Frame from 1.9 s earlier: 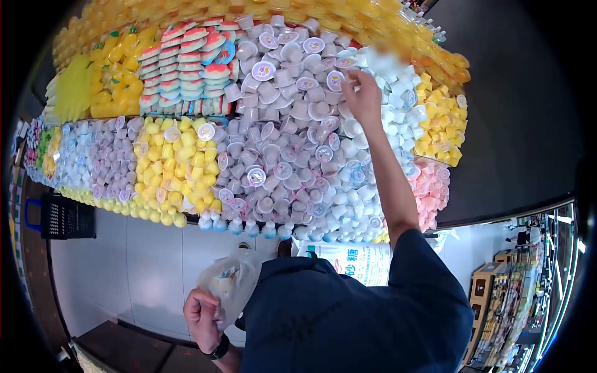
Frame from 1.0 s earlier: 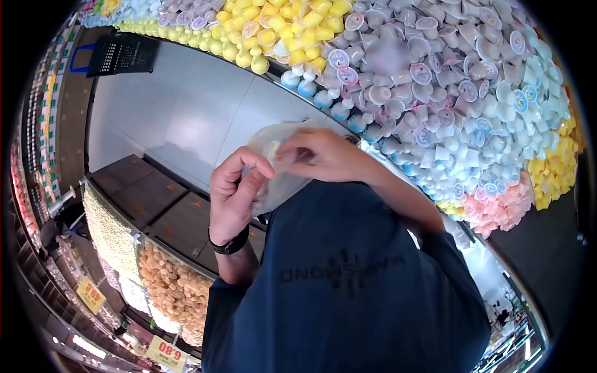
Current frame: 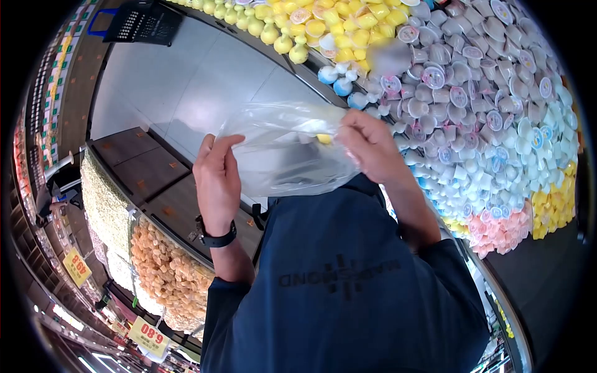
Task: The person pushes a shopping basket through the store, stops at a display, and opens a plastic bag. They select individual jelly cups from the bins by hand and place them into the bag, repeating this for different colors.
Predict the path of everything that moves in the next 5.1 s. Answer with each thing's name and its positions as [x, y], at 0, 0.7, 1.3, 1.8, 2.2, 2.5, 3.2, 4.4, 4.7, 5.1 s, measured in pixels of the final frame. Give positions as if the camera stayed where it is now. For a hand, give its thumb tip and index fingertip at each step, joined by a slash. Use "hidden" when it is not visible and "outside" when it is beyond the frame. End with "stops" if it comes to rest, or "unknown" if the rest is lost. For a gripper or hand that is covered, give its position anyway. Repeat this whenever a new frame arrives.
clear plastic bag: [287, 149] [280, 116] [270, 111] [264, 109] [244, 110] [262, 110] [267, 122] [237, 103] [244, 120] [265, 123]
left hand: [227, 151]/[238, 142] [232, 96]/[244, 78] [231, 105]/[235, 75] [235, 113]/[233, 78] [218, 119]/[214, 79] [224, 118]/[220, 75] [235, 123]/[237, 87] [222, 112]/[231, 112] [210, 110]/[213, 119] [230, 105]/[230, 115]
right hand: [337, 132]/[338, 140] [344, 112]/[343, 122] [339, 103]/[340, 112] [333, 103]/[336, 101] [454, 62]/[458, 61] unknown

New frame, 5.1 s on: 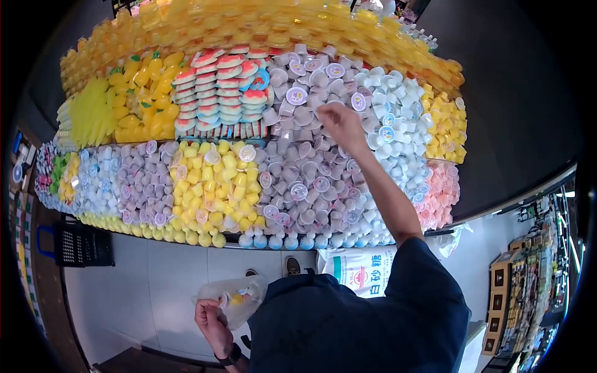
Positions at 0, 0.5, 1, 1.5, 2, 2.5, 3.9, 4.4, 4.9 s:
clear plastic bag: [235, 300] [238, 295] [231, 296] [223, 297] [221, 308] [220, 300] [248, 287] [247, 287] [232, 300]
purple jelly cup: [344, 62] [341, 59] [301, 155] [222, 297] hidden hidden hidden hidden hidden
left hand: [210, 302]/[214, 307] [213, 300]/[219, 306] [212, 301]/[219, 301] [210, 301]/[216, 303] [200, 313]/[205, 315] [201, 314]/[207, 310] [222, 303]/[212, 287] [218, 299]/[210, 281] [209, 308]/[197, 290]
right hand: [321, 117]/[320, 111] [340, 59]/[348, 60] [317, 150]/[315, 138] [234, 299]/[228, 297] [239, 283]/[239, 274] [228, 288]/[239, 287] [266, 261]/[273, 262] [262, 259]/[267, 258] [299, 118]/[299, 116]

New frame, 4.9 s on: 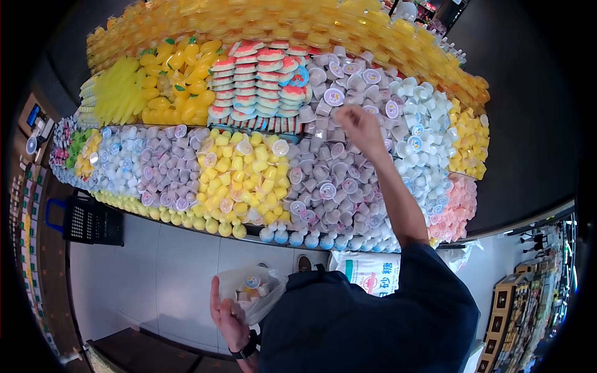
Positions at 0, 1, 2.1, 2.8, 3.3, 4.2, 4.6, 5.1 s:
clear plastic bag: [252, 292] [257, 289] [255, 284] [268, 281] [261, 280] [258, 280] [268, 280] [271, 283]
purple jelly cup: [367, 57] [350, 55] [263, 282] [270, 279] hidden hidden hidden hidden
purple jelly cup: hidden hidden [336, 153] [339, 153] [353, 152] [256, 284] [262, 279] [267, 283]
left hand: [228, 298]/[217, 279] [232, 297]/[229, 285] [229, 288]/[236, 290] [236, 283]/[242, 286] [238, 285]/[244, 287] [236, 280]/[242, 283] [235, 285]/[242, 289] [239, 286]/[246, 290]
right hand: [339, 119]/[339, 117] [342, 70]/[346, 53] [270, 274]/[261, 266] [345, 158]/[344, 147] [351, 160]/[352, 148] [270, 279]/[260, 274] [331, 204]/[329, 197] [355, 153]/[350, 145]

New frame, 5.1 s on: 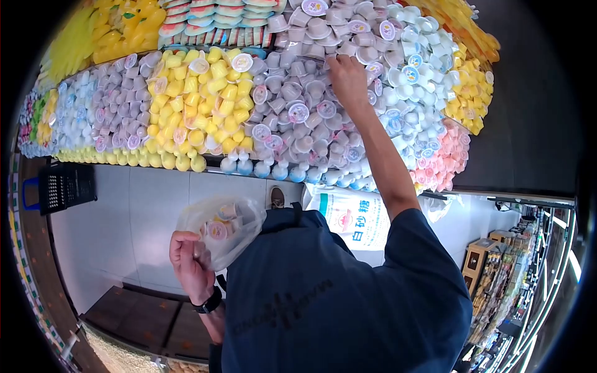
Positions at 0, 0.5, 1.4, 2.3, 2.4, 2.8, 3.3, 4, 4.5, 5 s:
clear plastic bag: [222, 229] [219, 225] [225, 226] [225, 224] [217, 231] [221, 226] [224, 230] [219, 230] [209, 235] [177, 246]
purple jelly cup: [217, 230] [210, 230] [220, 229] [215, 228] [216, 228] [219, 225] [213, 233] hidden hidden [167, 249]
purple jelly cup: [332, 62] [240, 197] [229, 213] [223, 214] [223, 215] [224, 216] [225, 217] hidden hidden [167, 234]
pale purple jelly cup: hidden hidden [381, 110] [267, 174] [233, 217] [237, 218] [243, 219] hidden hidden [189, 233]
purple jelly cup: hidden hidden hidden hidden hidden [332, 95] [332, 96] [352, 89] [204, 233] hidden
left hand: [185, 237]/[192, 241] [192, 233]/[200, 234] [187, 235]/[193, 241] [198, 226]/[205, 229] [194, 230]/[201, 233] [191, 235]/[199, 240] [189, 236]/[196, 240] [189, 236]/[194, 238] [179, 237]/[186, 241] [154, 253]/[159, 257]
right hand: [336, 72]/[331, 61] [257, 197]/[249, 183] [375, 107]/[380, 99] [284, 177]/[278, 156] [239, 222]/[232, 207] [240, 224]/[232, 219] [328, 100]/[330, 87] [347, 99]/[348, 83] [214, 235]/[202, 228] [211, 180]/[206, 173]

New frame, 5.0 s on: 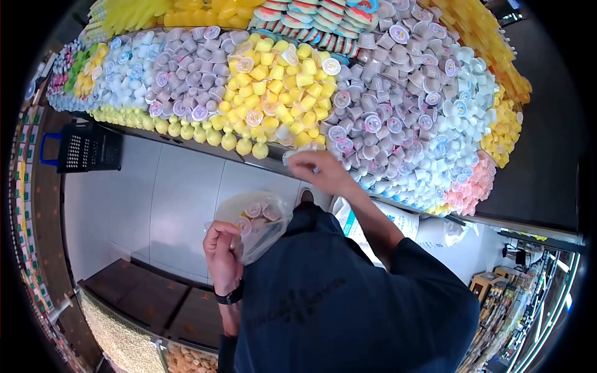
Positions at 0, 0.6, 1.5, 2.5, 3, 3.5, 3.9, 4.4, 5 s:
clear plastic bag: [255, 224] [208, 201] [122, 157] [124, 154] [127, 156] [131, 158] [127, 160] [117, 155] [113, 164]
purple jelly cup: [243, 226] [202, 201] hidden hidden hidden hidden hidden hidden hidden
purple jelly cup: [253, 210] [212, 185] hidden hidden hidden hidden hidden hidden hidden
pale purple jelly cup: [271, 213] [228, 185] hidden hidden hidden hidden hidden hidden hidden
yellow jelly cup: hidden [303, 61] [139, 160] [122, 152] [125, 157] [130, 159] [126, 160] [113, 154] [117, 157]
watermelon-slice jelly pack: hidden hidden hidden hidden outside outside outside [129, 127] [125, 176]
left hand: [225, 228]/[232, 233] [175, 214]/[180, 217] [116, 157]/[117, 161] [106, 160]/[105, 163] [108, 160]/[107, 163] [110, 163]/[108, 167] [109, 164]/[108, 167] [105, 156]/[106, 157] [102, 161]/[103, 162]
right hand: [298, 166]/[293, 159] [302, 70]/[304, 57] [140, 159]/[140, 152] [173, 103]/[176, 98] [199, 74]/[201, 68] outside outside [138, 130]/[138, 125] [130, 178]/[126, 173]

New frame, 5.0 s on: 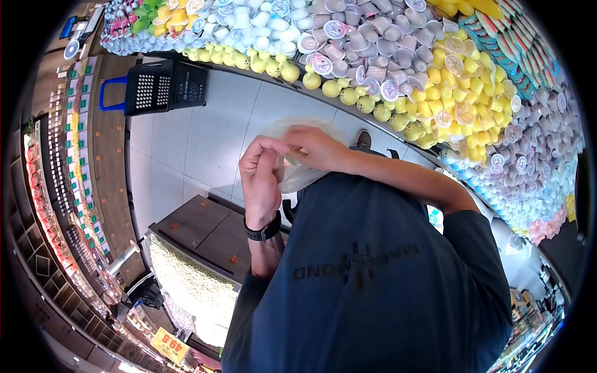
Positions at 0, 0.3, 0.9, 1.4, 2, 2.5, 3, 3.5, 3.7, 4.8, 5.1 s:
clear plastic bag: [300, 156] [301, 154] [312, 148] [311, 148] [305, 149] [309, 153] [299, 156] [297, 161] [292, 161] [308, 151] [304, 156]
watermelon-slice jelly pack: hidden hidden hidden hidden [326, 142] [305, 140] [305, 146] [299, 149] [296, 147] [297, 144] [298, 143]
left hand: [272, 146]/[281, 150] [263, 150]/[270, 155] [276, 143]/[280, 148] [277, 146]/[281, 150] [276, 140]/[285, 142] [278, 144]/[287, 147] [274, 148]/[284, 150] [268, 150]/[276, 152] [264, 149]/[271, 151] [273, 153]/[276, 158] [265, 153]/[268, 160]
right hand: [293, 157]/[286, 148] [314, 150]/[308, 142] unknown

